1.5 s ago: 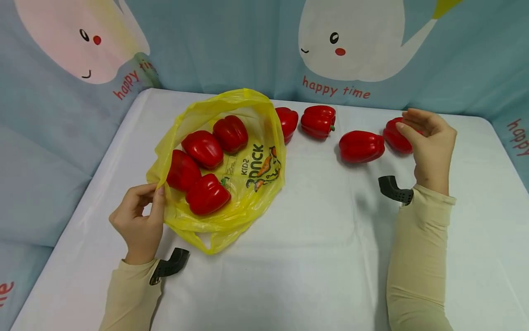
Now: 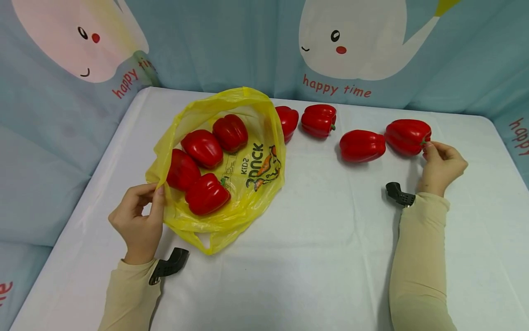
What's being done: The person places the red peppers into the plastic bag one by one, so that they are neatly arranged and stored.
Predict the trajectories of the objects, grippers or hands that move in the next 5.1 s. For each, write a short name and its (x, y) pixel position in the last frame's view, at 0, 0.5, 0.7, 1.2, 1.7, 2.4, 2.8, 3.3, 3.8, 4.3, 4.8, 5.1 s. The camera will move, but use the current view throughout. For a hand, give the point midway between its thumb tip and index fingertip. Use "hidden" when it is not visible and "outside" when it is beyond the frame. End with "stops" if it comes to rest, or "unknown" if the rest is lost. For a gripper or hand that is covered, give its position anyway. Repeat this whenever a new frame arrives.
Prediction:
red bell pepper: (407, 136) (408, 138) (408, 138) (410, 135) (414, 128) (420, 115) (402, 108) (366, 110) (331, 119) (288, 142) (260, 163) (248, 169)
right hand: (427, 139) (430, 139) (431, 139) (434, 137) (440, 131) (448, 118) (432, 108) (396, 106) (362, 111) (311, 132) (278, 155) (261, 171)

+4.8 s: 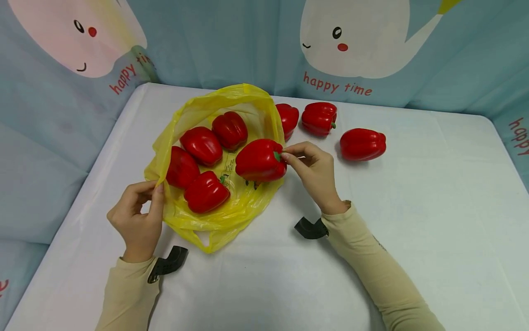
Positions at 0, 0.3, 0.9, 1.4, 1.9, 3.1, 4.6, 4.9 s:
red bell pepper: (260, 161) (249, 167) (233, 166) stops
right hand: (279, 153) (261, 170) (243, 187) (239, 192) (241, 188) (292, 144) (366, 124) (358, 128)

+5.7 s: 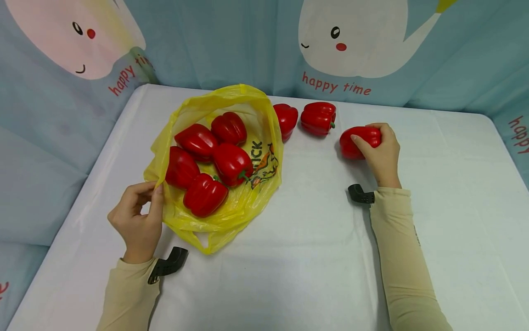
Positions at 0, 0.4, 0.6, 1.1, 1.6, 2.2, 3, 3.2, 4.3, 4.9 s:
red bell pepper: (360, 142) (356, 142) (346, 143) (322, 148) (318, 142) (274, 141) (258, 147) (258, 147) (252, 140) (253, 144)
right hand: (359, 130) (353, 130) (343, 131) (317, 140) (314, 132) (272, 133) (253, 146) (260, 148) (259, 146) (274, 135)

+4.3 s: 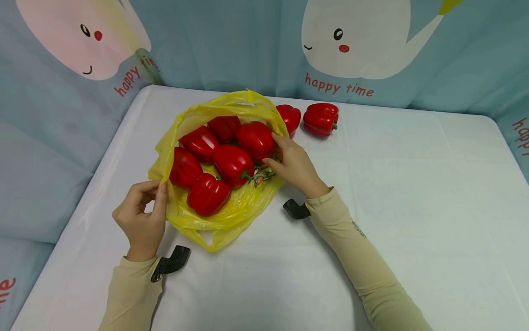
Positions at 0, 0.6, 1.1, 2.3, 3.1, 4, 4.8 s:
right hand: (262, 146) (276, 136) (323, 115) (331, 127) (323, 130) (325, 129) (329, 127)

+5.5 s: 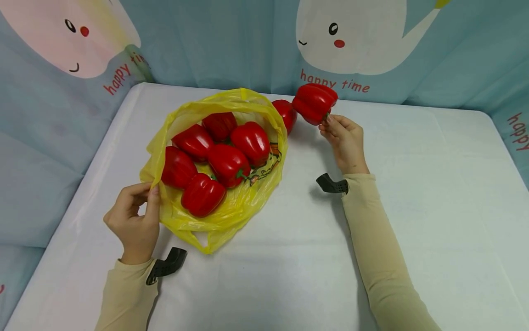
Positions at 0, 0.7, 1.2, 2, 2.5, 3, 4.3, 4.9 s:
red bell pepper: (315, 103) (251, 134) (211, 157) (169, 169) (174, 164) stops
left hand: (144, 183) (143, 182) (140, 183) (131, 184) (135, 182) stops
right hand: (322, 116) (273, 140) (231, 164) (181, 180) (219, 154) (283, 112) (287, 113) (281, 113)

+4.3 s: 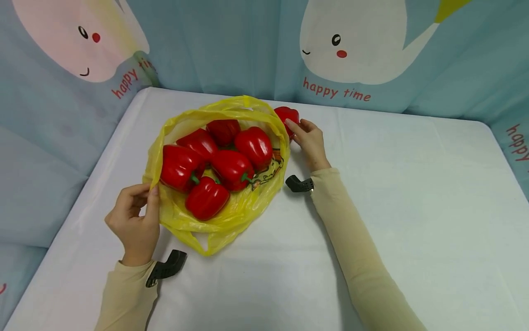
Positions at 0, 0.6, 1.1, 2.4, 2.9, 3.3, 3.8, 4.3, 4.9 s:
red bell pepper: (286, 119) (287, 118) (300, 121) (298, 114) (276, 106) (233, 146) (228, 146) (210, 139) (210, 139)
right hand: (290, 119) (284, 119) (297, 119) (298, 112) (277, 107) (232, 144) (226, 145) (225, 148) (257, 129)

